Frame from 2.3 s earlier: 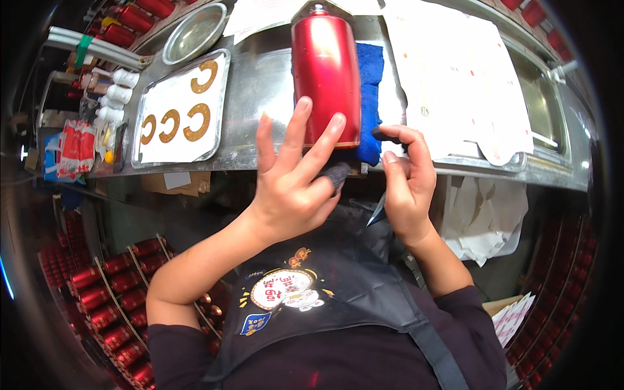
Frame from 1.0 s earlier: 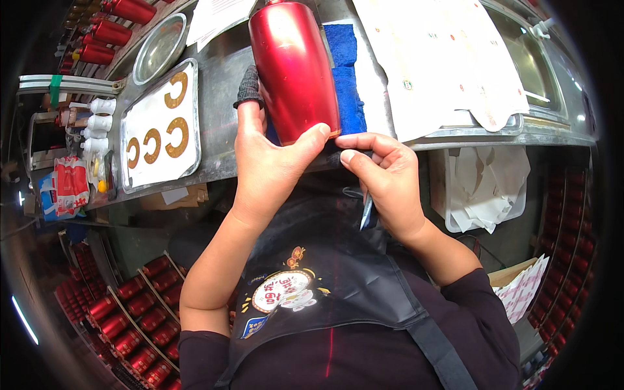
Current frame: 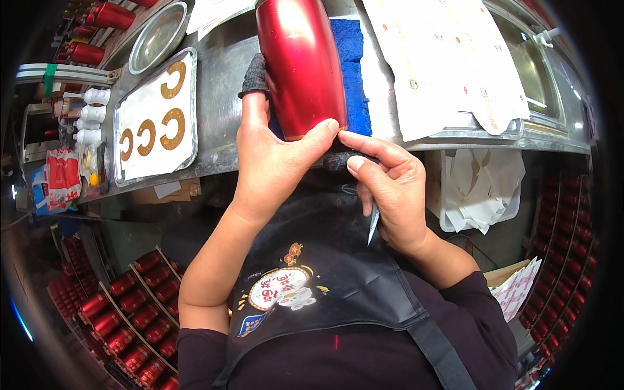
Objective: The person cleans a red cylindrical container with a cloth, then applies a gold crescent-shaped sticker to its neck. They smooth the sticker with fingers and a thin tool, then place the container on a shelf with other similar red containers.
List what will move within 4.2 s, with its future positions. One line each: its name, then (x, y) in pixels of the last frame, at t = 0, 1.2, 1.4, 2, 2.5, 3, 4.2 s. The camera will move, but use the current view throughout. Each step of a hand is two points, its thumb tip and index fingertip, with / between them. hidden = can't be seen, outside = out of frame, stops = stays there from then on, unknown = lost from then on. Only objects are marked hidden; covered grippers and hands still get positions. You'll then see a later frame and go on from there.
thin blue scraper tool: (373, 222) (371, 215) (369, 198) (372, 195) (374, 197) (376, 194) (366, 198)
left hand: (334, 119)/(291, 86) (336, 125)/(283, 71) (335, 124)/(285, 75) (337, 127)/(285, 73) (333, 123)/(291, 82) (334, 123)/(290, 85) (339, 126)/(285, 70)
right hand: (352, 164)/(341, 137) (355, 151)/(350, 131) (347, 139)/(351, 119) (344, 136)/(352, 119) (344, 138)/(355, 120) (343, 136)/(353, 119) (345, 136)/(347, 133)

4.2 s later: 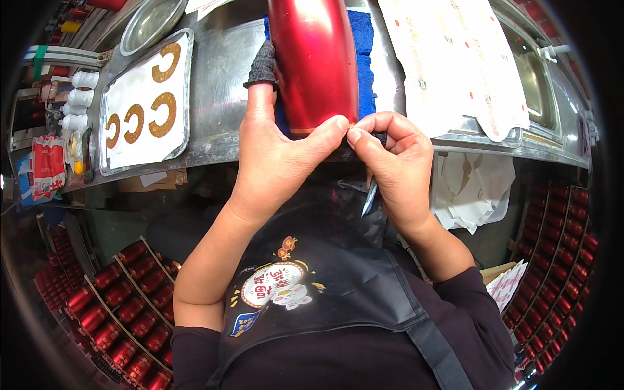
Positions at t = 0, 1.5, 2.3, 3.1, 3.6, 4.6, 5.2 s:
thin blue scraper tool: (370, 197) (366, 202) (363, 199) (364, 196) (368, 200) hidden (405, 212)
left hand: (347, 120)/(291, 56) (330, 131)/(323, 120) (332, 127)/(324, 115) (335, 128)/(327, 114) (332, 128)/(311, 119) (356, 142)/(371, 73) (280, 153)/(225, 67)
right hand: (351, 131)/(353, 128) (353, 138)/(360, 132) (352, 136)/(355, 131) (354, 132)/(358, 129) (358, 139)/(362, 136) (398, 173)/(397, 181) (378, 188)/(387, 192)

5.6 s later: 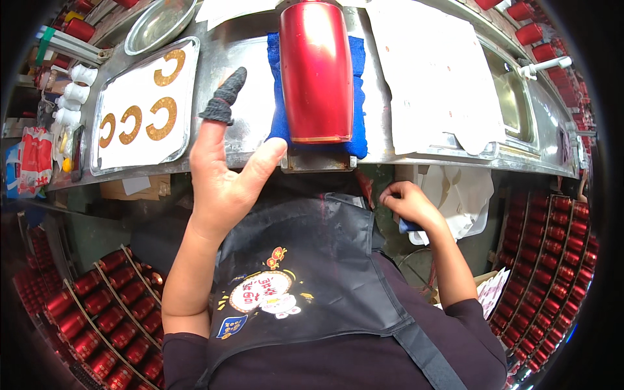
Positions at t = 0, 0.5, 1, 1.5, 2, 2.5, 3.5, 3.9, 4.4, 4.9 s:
thin blue scraper tool: (408, 225) (361, 197) (356, 202) (353, 200) (352, 203) (354, 203) (349, 204) stops
left hand: (278, 145)/(241, 77) (325, 134)/(283, 76) (325, 137)/(282, 78) (326, 133)/(288, 85) (325, 136)/(287, 86) (328, 138)/(285, 82) (333, 141)/(289, 89) (330, 143)/(290, 90) (325, 145)/(283, 83) (325, 139)/(284, 83)
right hand: (381, 201)/(385, 200) (339, 136)/(351, 118) (336, 143)/(347, 122) (337, 132)/(347, 120) (337, 139)/(347, 122) (341, 137)/(350, 120) (342, 138)/(347, 120) (341, 138)/(346, 122) (339, 137)/(345, 121) (336, 137)/(346, 121)

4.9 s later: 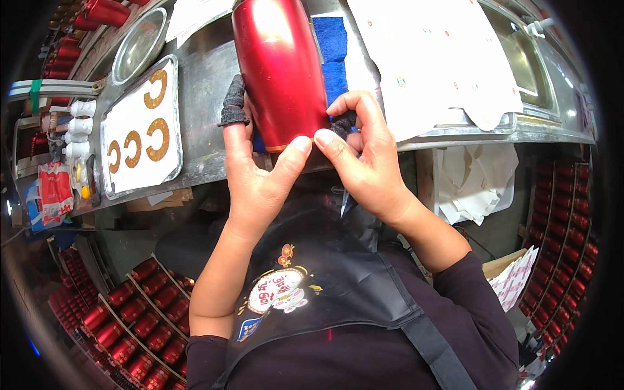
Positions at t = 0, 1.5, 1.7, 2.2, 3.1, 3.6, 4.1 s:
thin blue scraper tool: (345, 202) (346, 202) (345, 202) (345, 202) (351, 192) (356, 190) (377, 193)
left hand: (306, 139)/(257, 86) (312, 139)/(265, 96) (313, 136)/(264, 94) (299, 141)/(254, 88) (290, 176)/(283, 142) (305, 169)/(302, 145) (318, 163)/(312, 143)
right hand: (322, 133)/(332, 113) (330, 133)/(331, 112) (331, 133)/(332, 113) (323, 134)/(332, 112) (331, 127)/(339, 104) (338, 127)/(342, 104) (372, 134)/(368, 109)

